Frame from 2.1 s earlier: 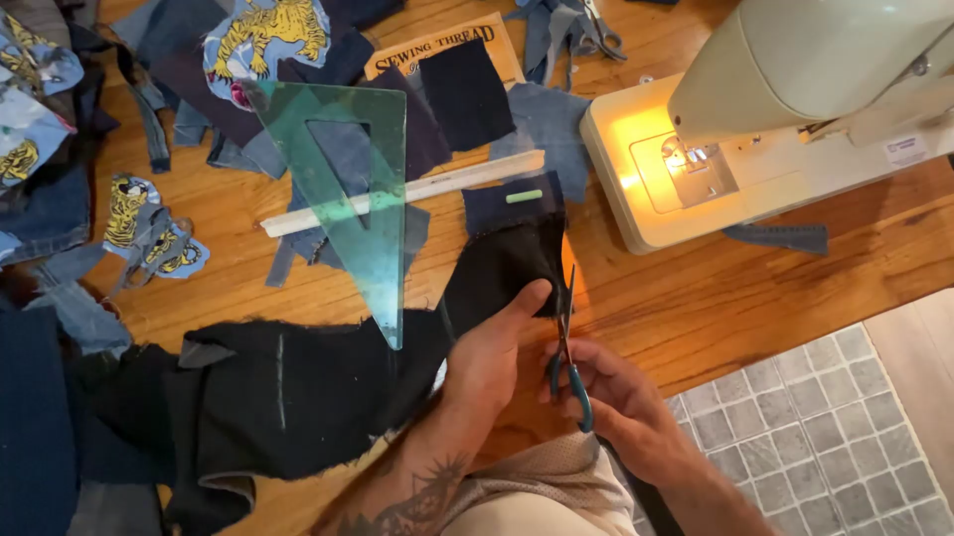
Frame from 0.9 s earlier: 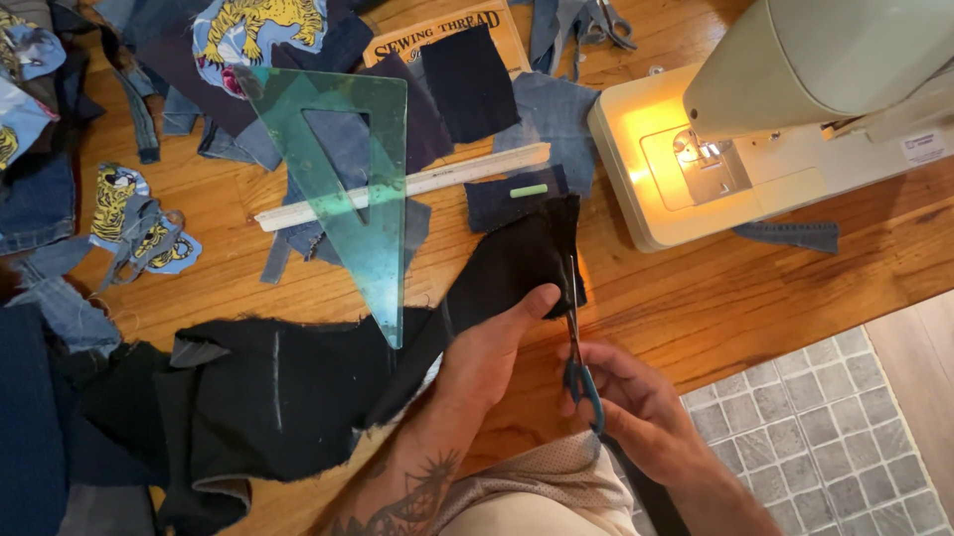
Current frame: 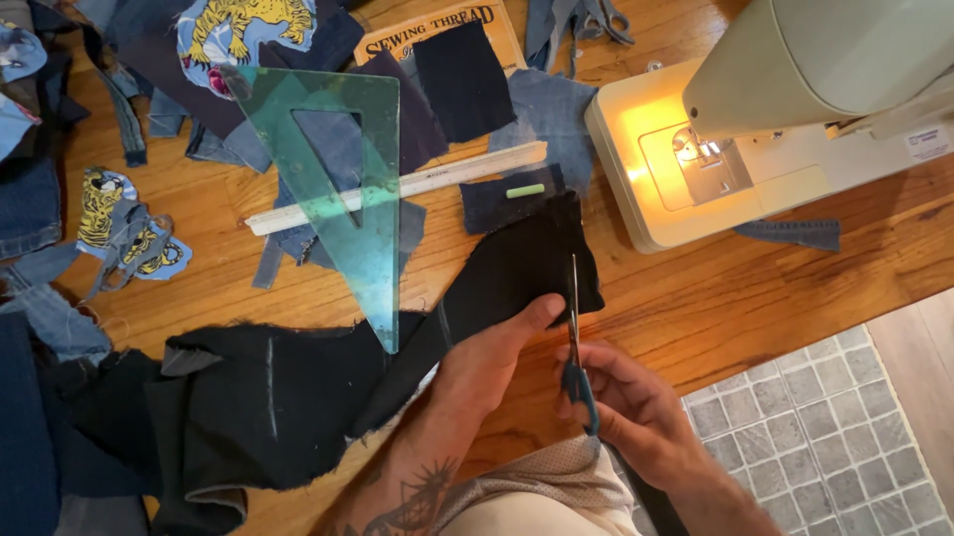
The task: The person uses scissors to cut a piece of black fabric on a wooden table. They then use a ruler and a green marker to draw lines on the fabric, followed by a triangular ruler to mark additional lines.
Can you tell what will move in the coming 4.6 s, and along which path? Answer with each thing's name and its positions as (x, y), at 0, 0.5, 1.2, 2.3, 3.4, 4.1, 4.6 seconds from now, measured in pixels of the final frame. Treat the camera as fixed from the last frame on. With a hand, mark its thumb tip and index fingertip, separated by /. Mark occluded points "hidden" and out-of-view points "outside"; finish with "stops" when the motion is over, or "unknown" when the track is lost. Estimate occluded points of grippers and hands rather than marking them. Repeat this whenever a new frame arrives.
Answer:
blue-handled scissors: (575, 353) (579, 351) (572, 355) (577, 337) (596, 366) (584, 348) (582, 343)
long black fabric strip with chalk lines: (328, 395) (327, 395) (326, 396) (330, 393) (316, 382) (302, 378) (297, 379)
left hand: (555, 302)/(522, 333) (557, 305)/(544, 327) (488, 304)/(510, 337) (415, 336)/(523, 320) (565, 295)/(558, 245) (560, 255)/(553, 262) (559, 253)/(552, 268)
right hand: (582, 411)/(569, 353) (583, 411)/(569, 353) (575, 412)/(565, 354) (580, 396)/(567, 344) (610, 413)/(588, 363) (597, 399)/(571, 358) (595, 398)/(571, 353)

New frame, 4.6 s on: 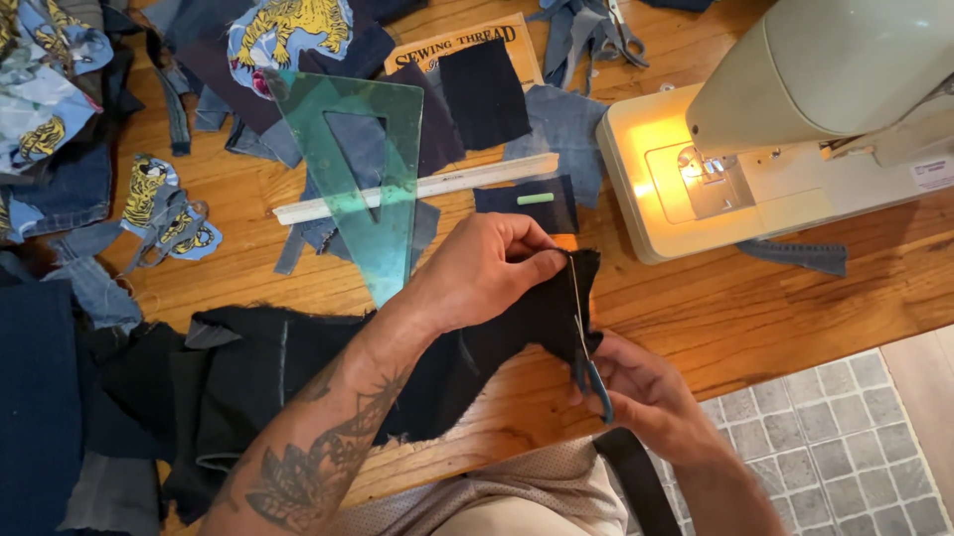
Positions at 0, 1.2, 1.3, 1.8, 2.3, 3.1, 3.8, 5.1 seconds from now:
blue-handled scissors: (583, 347) (585, 337) (586, 332) (585, 327) (583, 317) (583, 301) (583, 287) (638, 298)
long black fabric strip with chalk lines: (310, 357) (311, 358) (312, 358) (310, 357) (311, 353) (311, 349) (315, 345) (378, 401)
left hand: (563, 257)/(557, 271) (568, 252)/(558, 266) (570, 252)/(561, 267) (568, 250)/(561, 264) (566, 250)/(568, 250) (570, 244)/(570, 246) (576, 253)/(574, 257) (505, 322)/(515, 303)
right hand: (592, 401)/(572, 357) (587, 385)/(577, 360) (586, 378)/(578, 354) (590, 379)/(574, 337) (585, 370)/(583, 322) (581, 352)/(577, 304) (581, 340)/(577, 294) (625, 361)/(622, 302)

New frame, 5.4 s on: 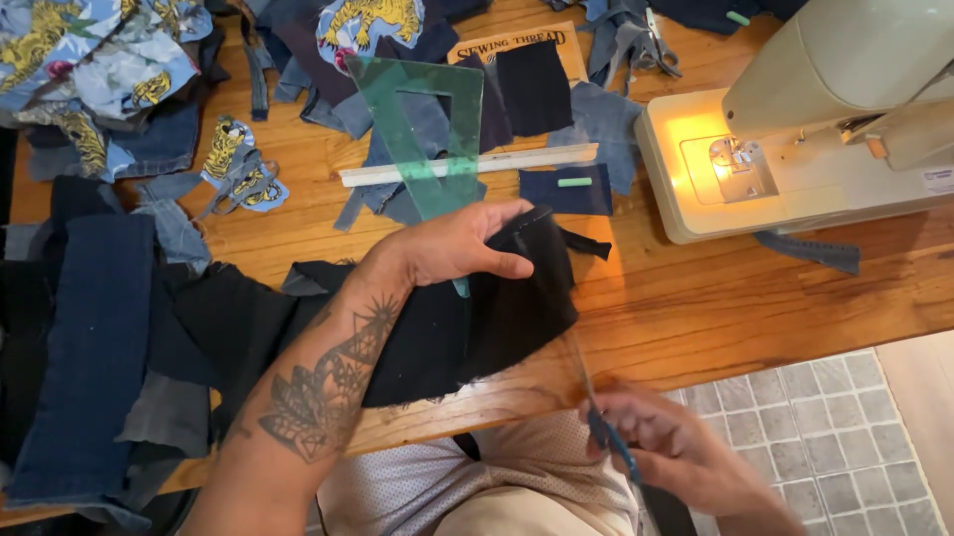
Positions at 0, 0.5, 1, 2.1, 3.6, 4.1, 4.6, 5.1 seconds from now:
blue-handled scissors: (595, 409) (577, 390) (580, 393) (574, 374) (562, 366) (565, 371) (562, 375) (559, 363)
long black fabric strip with chalk lines: (417, 339) (407, 354) (406, 360) stops
left hand: (532, 272)/(547, 239) (523, 310)/(568, 268) (520, 312)/(565, 264) (524, 312)/(563, 259) (523, 311)/(562, 252) (522, 308)/(558, 248) (519, 307)/(557, 272) (514, 314)/(546, 282)
right hand: (626, 455)/(583, 405) (592, 440)/(565, 399) (592, 450)/(573, 401) (588, 426)/(567, 383) (586, 411)/(555, 379) (581, 426)/(557, 380) (577, 432)/(557, 385) (584, 419)/(557, 372)

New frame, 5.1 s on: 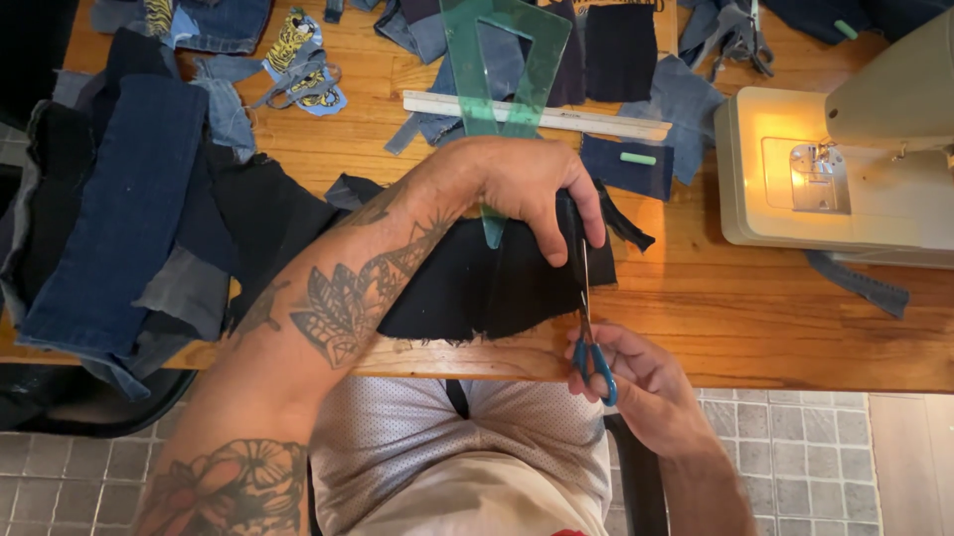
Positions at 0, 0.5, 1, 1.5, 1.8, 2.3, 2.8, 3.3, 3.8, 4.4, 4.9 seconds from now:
blue-handled scissors: (587, 329) (584, 327) (587, 319) (588, 312) (589, 317) (589, 310) (587, 300) (589, 297) (590, 294) stops
left hand: (558, 267)/(596, 244) (558, 265)/(597, 241) (563, 263)/(605, 235) (564, 267)/(611, 235) (565, 267)/(615, 233) (566, 267)/(618, 228) (574, 264)/(622, 226) (577, 265)/(629, 229) (589, 272)/(636, 225) (586, 280)/(639, 230) (584, 285)/(638, 224)
right hand: (602, 387)/(582, 339) (594, 380)/(576, 335) (596, 373)/(581, 327) (608, 368)/(584, 321) (592, 369)/(580, 324) (591, 366)/(584, 320) (593, 355)/(578, 311) (599, 353)/(584, 308) (586, 344)/(583, 297) (593, 343)/(600, 297) (591, 345)/(600, 298)

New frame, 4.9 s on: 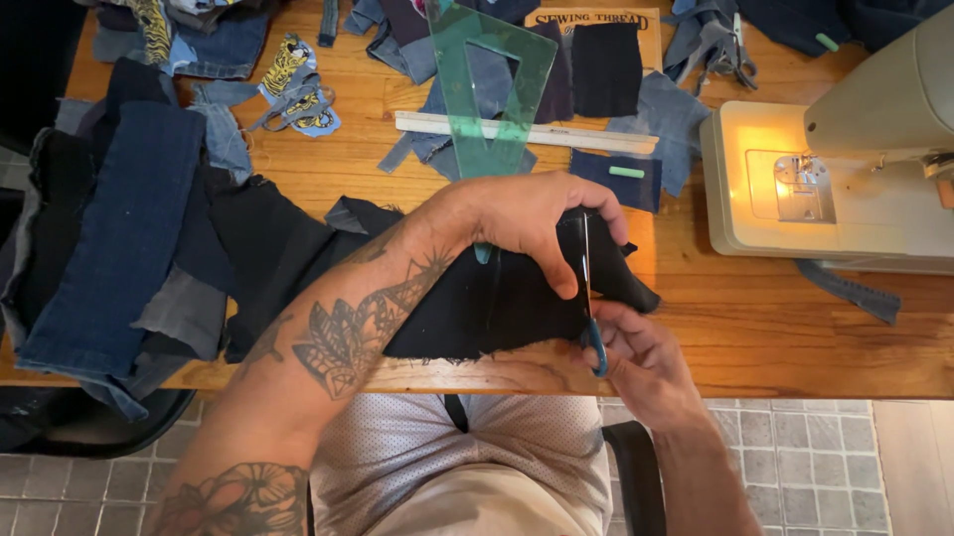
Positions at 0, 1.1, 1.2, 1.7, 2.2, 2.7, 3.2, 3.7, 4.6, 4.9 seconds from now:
blue-handled scissors: (590, 302) (595, 291) (596, 291) (596, 284) (596, 273) (606, 294) (714, 275) (622, 338) (572, 321) (548, 391)
green transparent triangular ruler: (487, 100) (487, 100) (487, 100) (487, 100) (487, 100) (487, 100) (487, 100) (484, 91) (451, 85) (451, 85)
small black fabric piece: hidden hidden hidden hidden hidden (623, 249) (653, 221) (599, 217) stops
left hand: (574, 298)/(627, 236) (572, 272)/(626, 221) (573, 271)/(623, 220) (575, 270)/(621, 220) (576, 276)/(623, 229) (584, 244)/(609, 197) (643, 205)/(630, 166) (511, 259)/(504, 243) (495, 303)/(485, 275) (492, 338)/(486, 343)
right hand: (586, 355)/(594, 309) (588, 344)/(591, 298) (589, 343)/(590, 296) (586, 336)/(592, 288) (587, 324)/(594, 277) (600, 350)/(605, 294) (676, 320)/(700, 269) (614, 381)/(615, 331) (573, 368)/(571, 334) (542, 438)/(536, 396)

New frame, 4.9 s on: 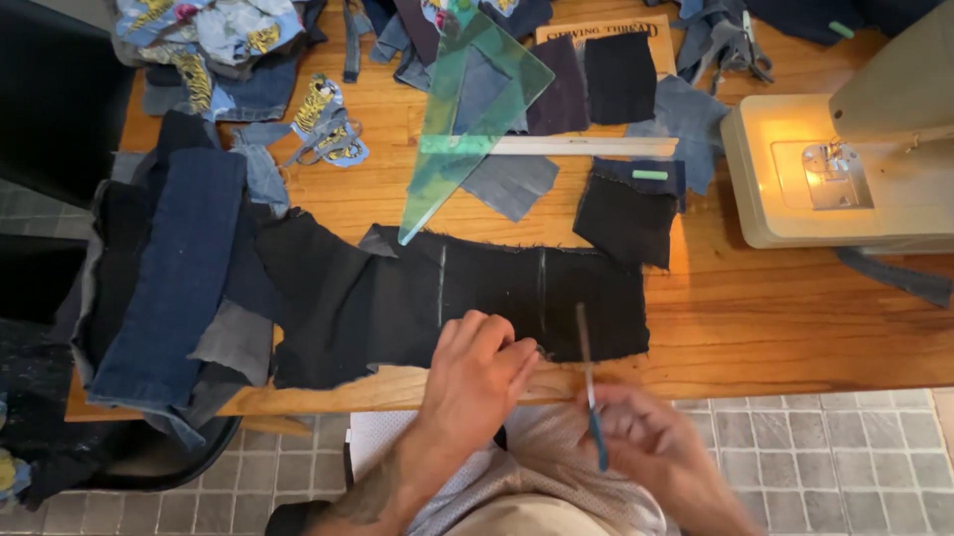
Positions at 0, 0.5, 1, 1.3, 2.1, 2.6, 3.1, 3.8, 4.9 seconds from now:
blue-handled scissors: (592, 399) (566, 435) (579, 441) (574, 442) (573, 441) (557, 418) (546, 388) (548, 374) (566, 343)
long black fabric strip with chalk lines: (440, 302) (455, 279) (450, 276) (459, 276) (478, 277) (469, 267) (461, 263) (467, 267) (471, 290)
left hand: (532, 348)/(526, 353) (538, 356)/(524, 344) (502, 369)/(542, 349) (524, 337)/(542, 337) (516, 335)/(552, 349) (532, 337)/(543, 360) (531, 347)/(544, 386) (534, 355)/(563, 396) (529, 381)/(515, 404)
right hand: (590, 446)/(579, 404) (569, 486)/(552, 449) (591, 500)/(564, 458) (589, 500)/(559, 459) (586, 485)/(555, 456) (559, 457)/(531, 441) (540, 419)/(520, 413) (541, 406)/(516, 387) (559, 377)/(541, 361)

